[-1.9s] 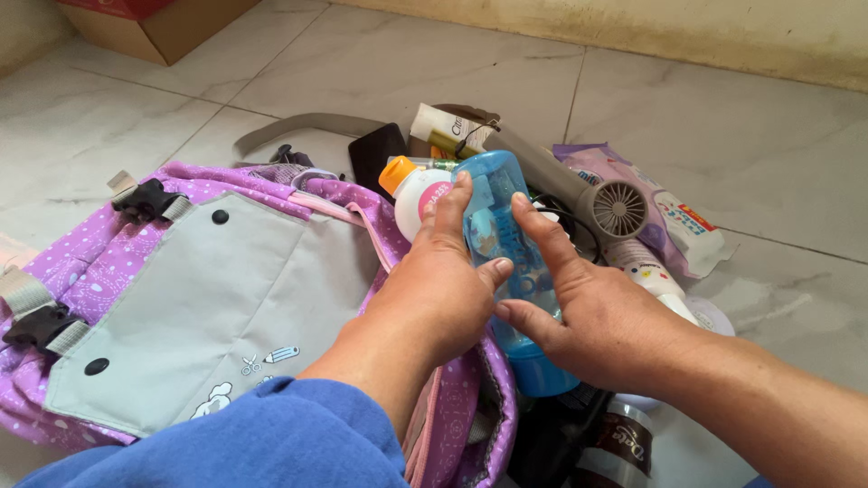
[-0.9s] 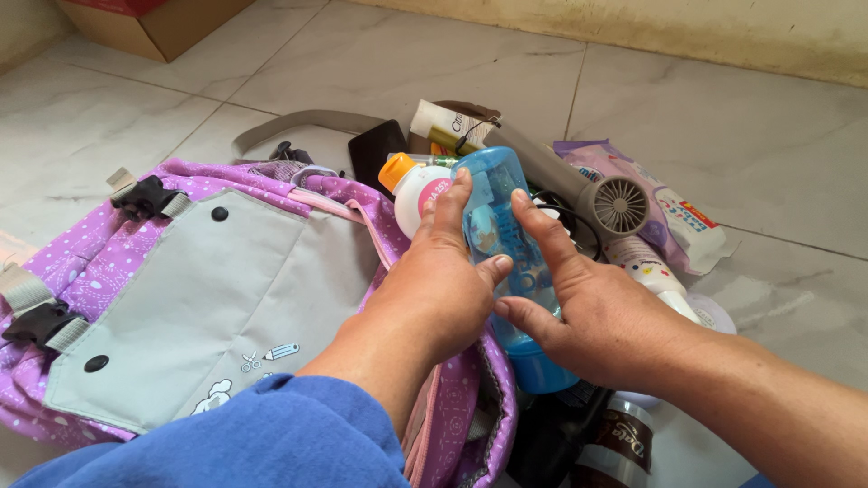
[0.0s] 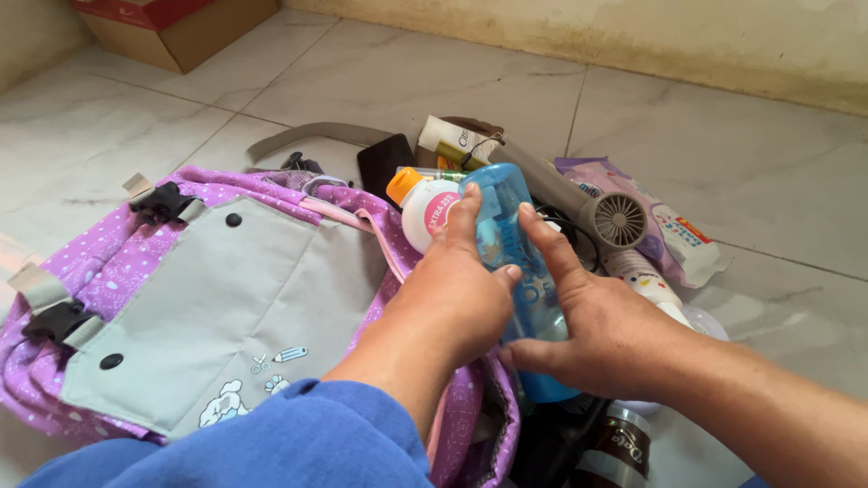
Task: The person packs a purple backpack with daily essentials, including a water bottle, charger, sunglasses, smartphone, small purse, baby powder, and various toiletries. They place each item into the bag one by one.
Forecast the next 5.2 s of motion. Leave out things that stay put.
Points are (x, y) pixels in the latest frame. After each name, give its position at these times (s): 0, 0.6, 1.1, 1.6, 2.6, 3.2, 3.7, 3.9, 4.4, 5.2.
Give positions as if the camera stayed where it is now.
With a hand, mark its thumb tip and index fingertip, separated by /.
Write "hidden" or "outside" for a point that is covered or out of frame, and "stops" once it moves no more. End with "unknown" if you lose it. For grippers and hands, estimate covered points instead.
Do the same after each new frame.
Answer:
blue water bottle: (525, 282) (524, 230) (548, 121) (568, 123) (588, 166) (538, 186) (501, 236) (469, 257) (373, 276) (327, 220)
purple and grey backpack: (255, 314) (255, 314) (255, 314) (255, 314) (255, 314) (260, 335) (282, 342) (293, 331) (299, 304) (284, 293)
left hand: (520, 271)/(461, 178) (533, 191)/(508, 194) (505, 136)/(566, 198) (397, 204)/(394, 247) (430, 384)/(391, 347) (421, 407)/(405, 396) (296, 275)/(319, 296) (195, 216)/(252, 180) (53, 143)/(121, 88) outside
right hand: (505, 359)/(534, 209) (536, 333)/(579, 208) (660, 137)/(553, 145) (675, 114)/(578, 132) (640, 202)/(558, 186) (590, 222)/(514, 213) (545, 260)/(471, 245) (509, 277)/(453, 271) (363, 287)/(380, 264) (358, 207)/(372, 211)

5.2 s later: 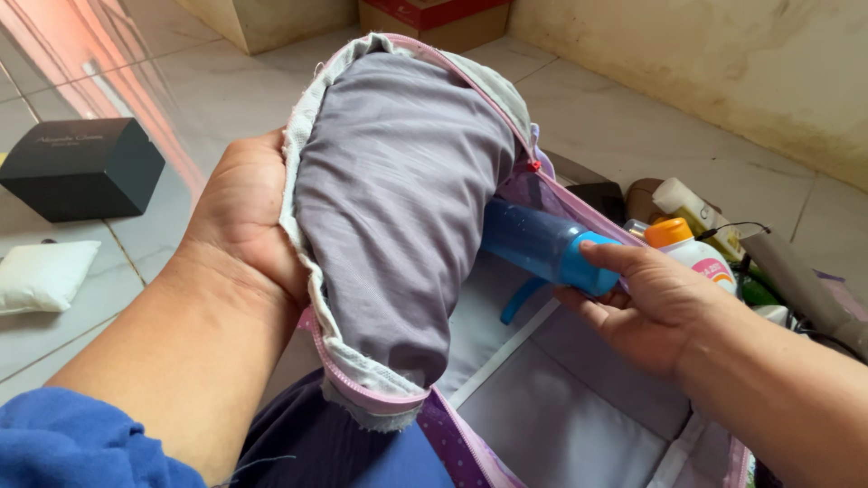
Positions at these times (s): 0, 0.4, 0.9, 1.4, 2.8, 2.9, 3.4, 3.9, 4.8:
blue water bottle: (532, 241) (514, 244) (523, 253) (523, 253) hidden hidden hidden hidden hidden
purple and grey backpack: (454, 291) (447, 294) (469, 311) (501, 337) (465, 297) stops
white charger with black cable: (765, 345) (765, 345) (765, 345) (765, 345) (833, 381) (843, 389) outside outside outside
left hand: (326, 122)/(382, 103) (321, 133)/(377, 115) (367, 128)/(414, 156) (480, 232)/(496, 172) (780, 373)/(787, 344) (792, 388)/(793, 352) outside/(851, 317) outside outside/(846, 293)
right hand: (588, 242)/(585, 248) (555, 243)/(554, 242) (589, 255)/(586, 259) (791, 321)/(783, 309) (850, 375)/(835, 347) (850, 377)/(836, 351) outside outside outside

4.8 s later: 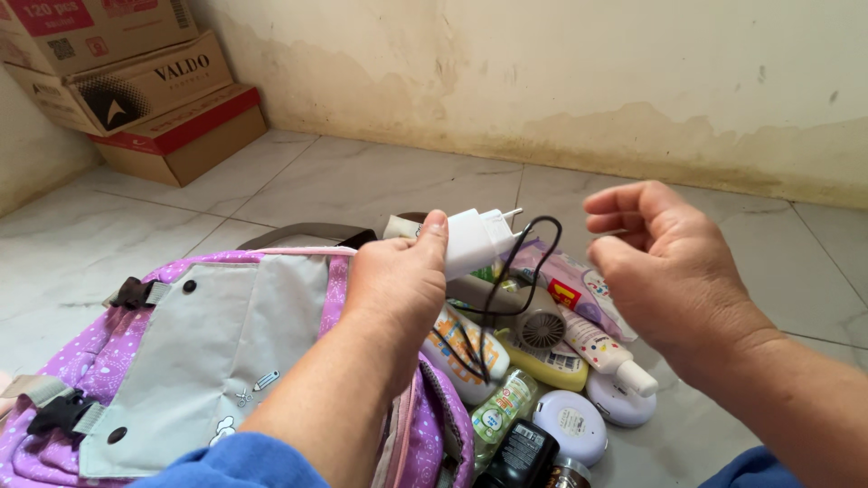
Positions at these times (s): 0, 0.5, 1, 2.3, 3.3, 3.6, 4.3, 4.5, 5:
white charger with black cable: (475, 241) (505, 209) (474, 243) (410, 221) (338, 203) (373, 227) (380, 180) (380, 214) (444, 324)
left hand: (441, 211)/(451, 255) (484, 198)/(504, 221) (460, 193)/(485, 241) (367, 184)/(415, 202) (329, 169)/(359, 184) (367, 190)/(386, 236) (362, 134)/(401, 177) (374, 162)/(398, 205) (475, 283)/(471, 304)
right hand: (600, 248)/(591, 215) (533, 251)/(555, 189) (587, 203)/(578, 217) (466, 364)/(440, 322) (505, 351)/(527, 347) (536, 302)/(591, 306) (442, 449)/(416, 403) (471, 351)/(477, 355) (514, 282)/(529, 266)

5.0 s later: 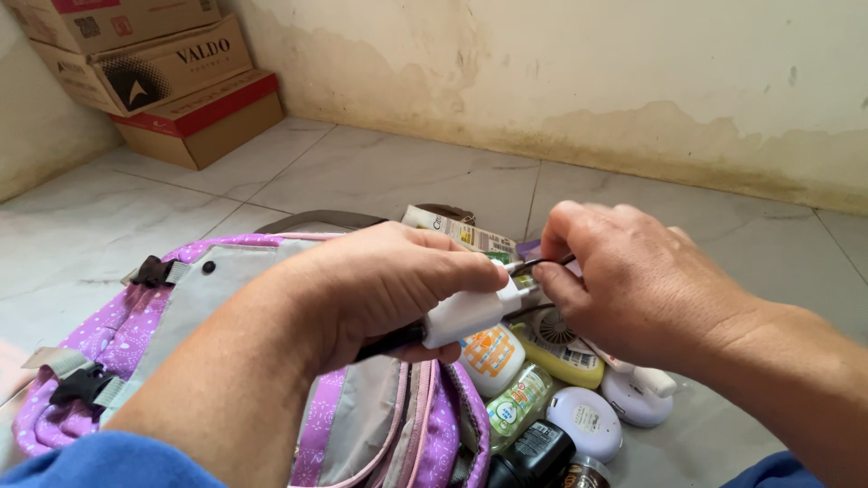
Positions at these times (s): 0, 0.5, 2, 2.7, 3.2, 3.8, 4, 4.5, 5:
white charger with black cable: (469, 310) (415, 248) (451, 232) (384, 232) (272, 234) (417, 219) (417, 235) (392, 233) (412, 317)
left hand: (505, 270)/(498, 291) (446, 243)/(435, 261) (471, 224)/(463, 192) (350, 196)/(371, 205) (230, 229)/(263, 208) (370, 184)/(418, 197) (402, 195)/(436, 205) (385, 196)/(423, 219) (431, 243)/(444, 290)
right hand: (539, 273)/(554, 258) (522, 260)/(540, 271) (477, 274)/(451, 222) (488, 324)/(504, 348) (551, 264)/(538, 272) (442, 303)/(453, 242) (467, 313)/(468, 320) (508, 301)/(512, 284) (546, 243)/(543, 246)

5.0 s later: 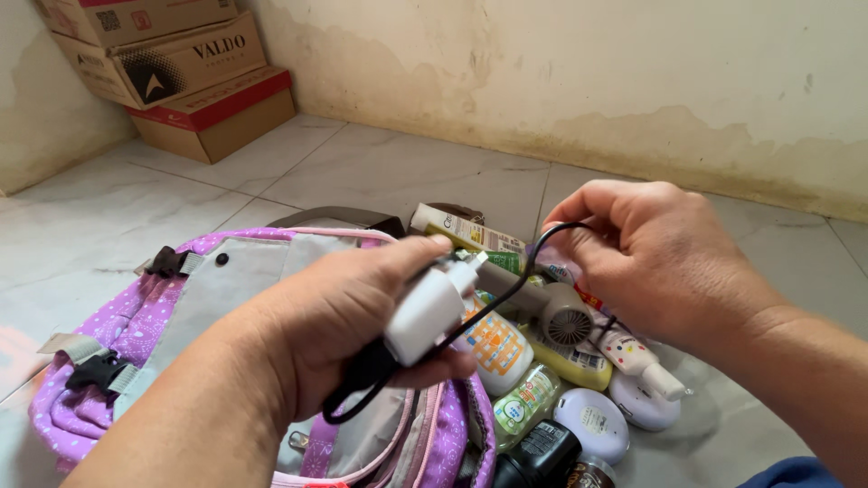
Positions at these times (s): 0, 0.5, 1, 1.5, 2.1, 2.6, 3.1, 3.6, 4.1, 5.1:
white charger with black cable: (426, 314) (424, 355) (442, 344) (431, 274) (393, 249) (453, 356) (450, 248) (383, 247) (423, 301) (380, 241)
left hand: (448, 240)/(460, 288) (477, 322)/(460, 345) (490, 325)/(483, 333) (389, 207)/(437, 253) (372, 202)/(403, 220) (505, 302)/(487, 345) (477, 227)/(443, 243) (374, 203)/(376, 208) (439, 217)/(453, 256) (338, 199)/(374, 212)
right hand: (562, 242)/(558, 246) (543, 281)/(555, 275) (566, 257)/(586, 250) (451, 321)/(459, 336) (485, 366)/(505, 379) (542, 303)/(561, 307) (504, 267)/(525, 295) (438, 367)/(463, 393) (516, 345)/(540, 349) (445, 312)/(479, 348)

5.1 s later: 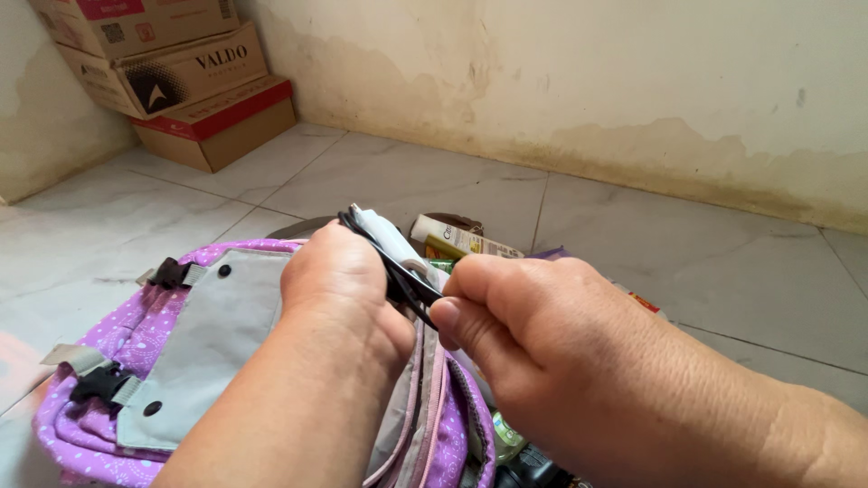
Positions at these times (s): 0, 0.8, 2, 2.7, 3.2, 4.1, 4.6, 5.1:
purple and grey backpack: (251, 359) (251, 359) (274, 352) (245, 328) (214, 330) (278, 348) (259, 317) (268, 317)
white charger with black cable: (387, 247) (447, 288) (520, 291) (345, 300) hidden hidden hidden hidden
left hand: (346, 204)/(380, 218) (426, 238)/(471, 250) (382, 326)/(390, 337) (178, 245)/(214, 210) (164, 247)/(188, 223) (256, 309)/(246, 242) (317, 282)/(305, 227) (342, 292)/(337, 255)
right hand: (452, 318)/(485, 354) (500, 304)/(466, 302) (540, 289)/(526, 289) (360, 300)/(373, 296) (259, 320)/(243, 312) (370, 237)/(360, 226) (359, 233)/(354, 247) (345, 240)/(343, 265)

